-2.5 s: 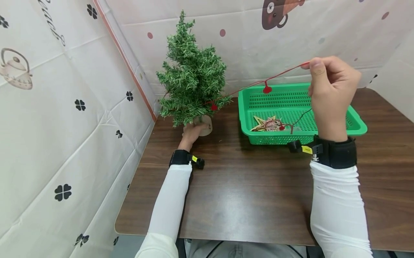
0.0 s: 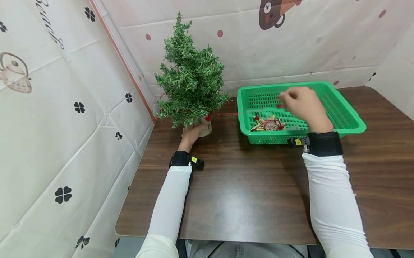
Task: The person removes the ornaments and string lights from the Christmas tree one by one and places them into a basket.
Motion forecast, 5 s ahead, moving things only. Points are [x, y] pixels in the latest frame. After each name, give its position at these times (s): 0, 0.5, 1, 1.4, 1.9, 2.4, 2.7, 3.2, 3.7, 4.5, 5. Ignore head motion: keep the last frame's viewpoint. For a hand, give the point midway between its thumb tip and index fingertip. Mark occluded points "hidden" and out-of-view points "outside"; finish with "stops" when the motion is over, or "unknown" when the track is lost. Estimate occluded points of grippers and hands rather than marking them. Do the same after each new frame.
red string lights: [257, 118] [251, 124] [244, 124] [218, 119] [216, 126] [222, 118] [228, 115] [230, 112] [238, 110] [246, 114] [248, 110]
right hand: [284, 97] [277, 123] [248, 109] [221, 119] [219, 130] [227, 123] [233, 117] [240, 115] [249, 113] [259, 115] [264, 110]

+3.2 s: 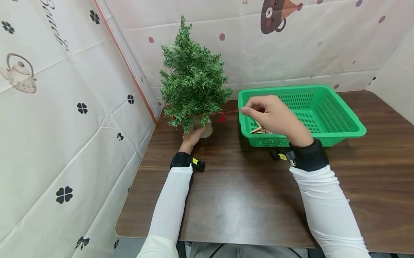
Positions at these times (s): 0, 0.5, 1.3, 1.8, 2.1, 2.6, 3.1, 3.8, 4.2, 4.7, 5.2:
red string lights: [237, 111] [244, 109] [254, 112] [257, 108] [261, 103] [262, 112] [251, 129] [253, 133] [266, 105] [295, 100] [295, 104]
right hand: [247, 114] [256, 111] [266, 113] [273, 108] [278, 101] [279, 112] [270, 135] [277, 132] [293, 99] [317, 76] [317, 81]

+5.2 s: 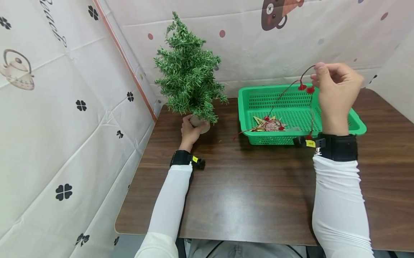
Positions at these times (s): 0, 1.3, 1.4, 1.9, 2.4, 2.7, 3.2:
red string lights: [301, 86] [270, 122] [267, 122] [249, 127] [266, 125] [272, 124] [276, 123]
right hand: [320, 62] [278, 118] [275, 122] [252, 126] [272, 124] [283, 126] [293, 106]

